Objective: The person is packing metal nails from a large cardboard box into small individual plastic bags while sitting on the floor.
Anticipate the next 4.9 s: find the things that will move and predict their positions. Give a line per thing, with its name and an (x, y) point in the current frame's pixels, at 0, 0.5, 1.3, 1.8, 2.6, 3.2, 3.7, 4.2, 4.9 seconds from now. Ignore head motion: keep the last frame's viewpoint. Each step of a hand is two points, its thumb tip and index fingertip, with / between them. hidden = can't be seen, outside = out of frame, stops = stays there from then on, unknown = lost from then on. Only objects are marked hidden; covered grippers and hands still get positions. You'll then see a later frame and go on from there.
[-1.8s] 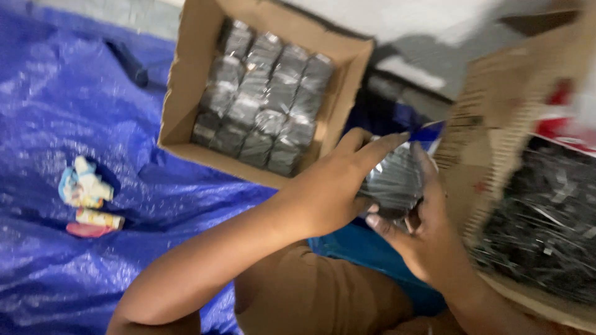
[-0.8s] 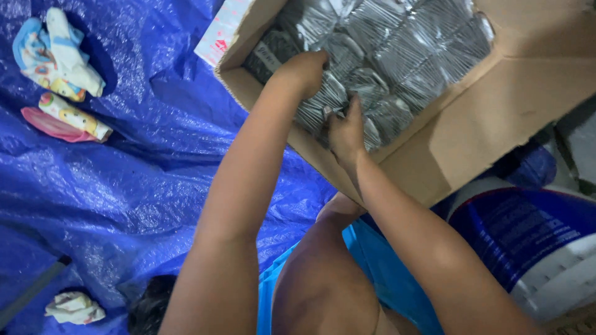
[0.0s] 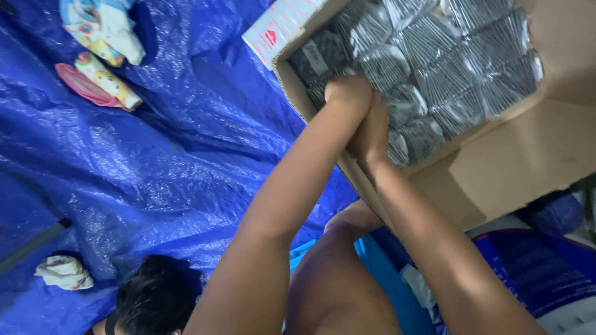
filled plastic packet of nails: (337, 104) (321, 116) (310, 131) (308, 135) (28, 238) stops
left hand: (358, 94)/(356, 90) (342, 110)/(338, 106) (319, 125)/(312, 120) (313, 129)/(308, 123) (322, 160)/(322, 149) (322, 208)/(317, 183) (309, 212)/(309, 196) (305, 212)/(307, 194) (304, 216)/(302, 199)
right hand: (343, 110)/(356, 96) (336, 147)/(341, 124) (332, 164)/(328, 138) (331, 176)/(327, 145) (327, 157)/(336, 143) (325, 208)/(319, 173) (315, 215)/(311, 190) (313, 212)/(311, 186) (315, 160)/(317, 138)

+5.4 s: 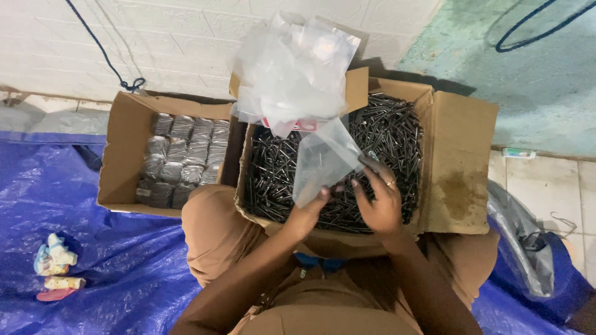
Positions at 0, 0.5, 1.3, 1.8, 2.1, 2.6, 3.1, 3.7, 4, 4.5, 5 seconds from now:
small clear plastic bag: (324, 160) (324, 162) (337, 168) (338, 183) (338, 181) (339, 178) (343, 174) (344, 163) (339, 167) (335, 164) (325, 172)
left hand: (327, 185)/(333, 173) (304, 187)/(313, 182) (336, 195)/(336, 186) (343, 187)/(343, 182) (328, 171)/(329, 173) (327, 180)/(329, 170) (327, 175)/(338, 180) (343, 172)/(346, 166) (330, 174)/(333, 171) (320, 172)/(325, 161) (311, 177)/(317, 166)
right hand: (354, 179)/(357, 163) (370, 187)/(365, 173) (333, 198)/(337, 195) (351, 176)/(352, 172) (345, 177)/(343, 160) (343, 180)/(340, 169) (351, 172)/(354, 164) (348, 173)/(346, 157) (350, 179)/(340, 165) (345, 171)/(344, 152) (339, 132)/(351, 91)

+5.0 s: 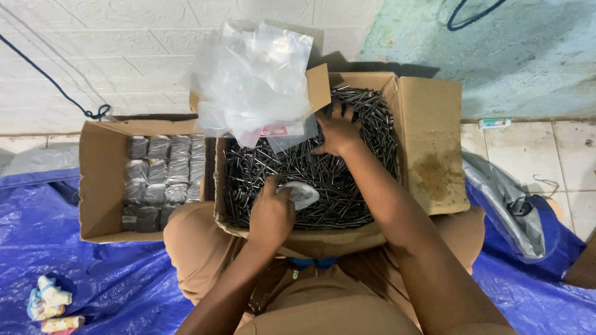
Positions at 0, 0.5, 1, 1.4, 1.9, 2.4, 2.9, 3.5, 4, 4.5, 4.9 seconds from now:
small clear plastic bag: (300, 195) (304, 186) (307, 186) (307, 187) (309, 188) (307, 185) (305, 181) (296, 167) (289, 162) (288, 161) (284, 162)
handful of metal nails: hidden hidden hidden hidden hidden (331, 115) (343, 116) (347, 142) hidden hidden hidden
left hand: (287, 202)/(291, 190) (290, 193)/(294, 180) (292, 193)/(297, 182) (293, 193)/(298, 183) (294, 194)/(298, 183) (293, 194)/(298, 181) (289, 187)/(296, 176) (284, 178)/(289, 164) (278, 174)/(279, 160) (276, 173)/(278, 159) (271, 174)/(274, 159)
right hand: (311, 153)/(318, 112) (319, 150)/(316, 117) (318, 144)/(315, 122) (318, 143)/(318, 120) (323, 133)/(318, 115) (336, 136)/(325, 119) (348, 133)/(341, 119) (354, 167)/(348, 157) (342, 213)/(338, 216) (354, 192)/(339, 185) (347, 140)/(360, 108)

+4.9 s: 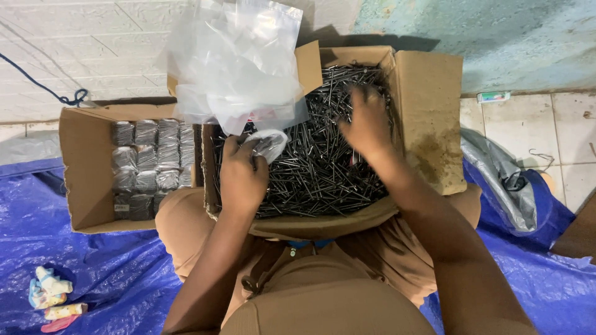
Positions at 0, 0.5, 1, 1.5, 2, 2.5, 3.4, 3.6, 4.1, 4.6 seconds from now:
small clear plastic bag: (268, 145) (274, 148) (292, 151) (294, 151) (296, 153) (291, 154) (292, 149) (288, 149) (281, 143) (300, 157)
handful of metal nails: hidden hidden hidden hidden (357, 75) (359, 73) (373, 74) (364, 89) hidden hidden
left hand: (254, 158)/(257, 142) (261, 160)/(264, 146) (279, 159)/(280, 145) (281, 159)/(282, 145) (283, 160)/(284, 147) (280, 163)/(279, 149) (279, 163)/(282, 144) (278, 160)/(278, 145) (269, 155)/(269, 140) (287, 164)/(286, 151)
right hand: (337, 120)/(349, 85) (337, 109)/(354, 67) (336, 102)/(348, 69) (339, 107)/(350, 73) (339, 107)/(347, 76) (343, 107)/(347, 75) (370, 99)/(373, 70) (359, 115)/(359, 78) (347, 186)/(329, 165) (353, 187)/(346, 173)

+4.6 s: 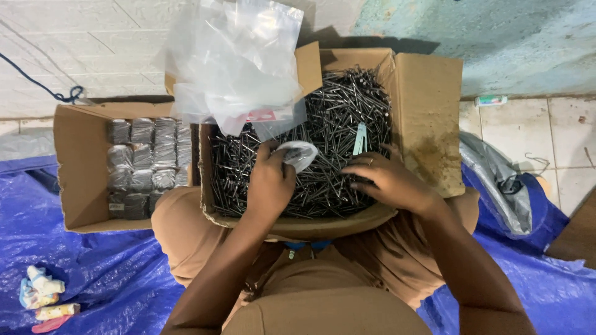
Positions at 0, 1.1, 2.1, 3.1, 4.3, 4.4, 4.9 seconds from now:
left hand: (285, 163)/(285, 149) (298, 174)/(298, 154) (290, 168)/(288, 151) (304, 178)/(302, 160) (311, 172)/(306, 151) (310, 172)/(304, 151) (299, 168)/(297, 147)
right hand: (350, 187)/(344, 172) (323, 167)/(319, 172) (347, 179)/(338, 168) (317, 174)/(314, 166) (320, 163)/(309, 146) (321, 170)/(309, 151) (322, 166)/(317, 158)

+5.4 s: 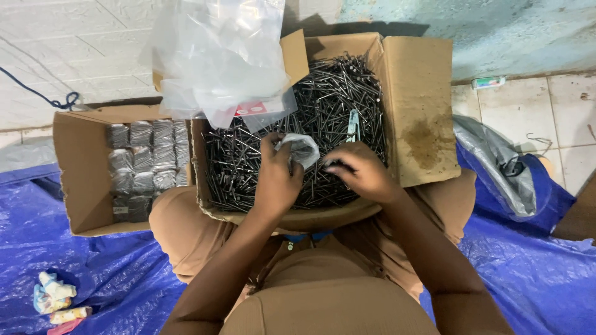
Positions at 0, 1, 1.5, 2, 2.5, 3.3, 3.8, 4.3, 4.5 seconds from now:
small clear plastic bag: (300, 150) (302, 147) (302, 147) (301, 147) (302, 147) (304, 150) (307, 152) (314, 152) (315, 152)
small bunch of metal nails: hidden hidden hidden hidden hidden hidden (360, 151) (337, 148) (327, 149)
left hand: (294, 163)/(290, 143) (303, 163)/(297, 142) (296, 157)/(290, 139) (296, 158)/(290, 138) (303, 161)/(300, 139) (297, 161)/(293, 139) (300, 164)/(296, 143) (306, 164)/(302, 142) (309, 162)/(306, 142)
right hand: (333, 168)/(322, 158) (314, 154)/(306, 145) (318, 179)/(319, 169) (343, 175)/(340, 158) (315, 152)/(306, 148) (347, 180)/(337, 172) (353, 149)/(354, 137) (337, 154)/(332, 144) (328, 149)/(326, 131)

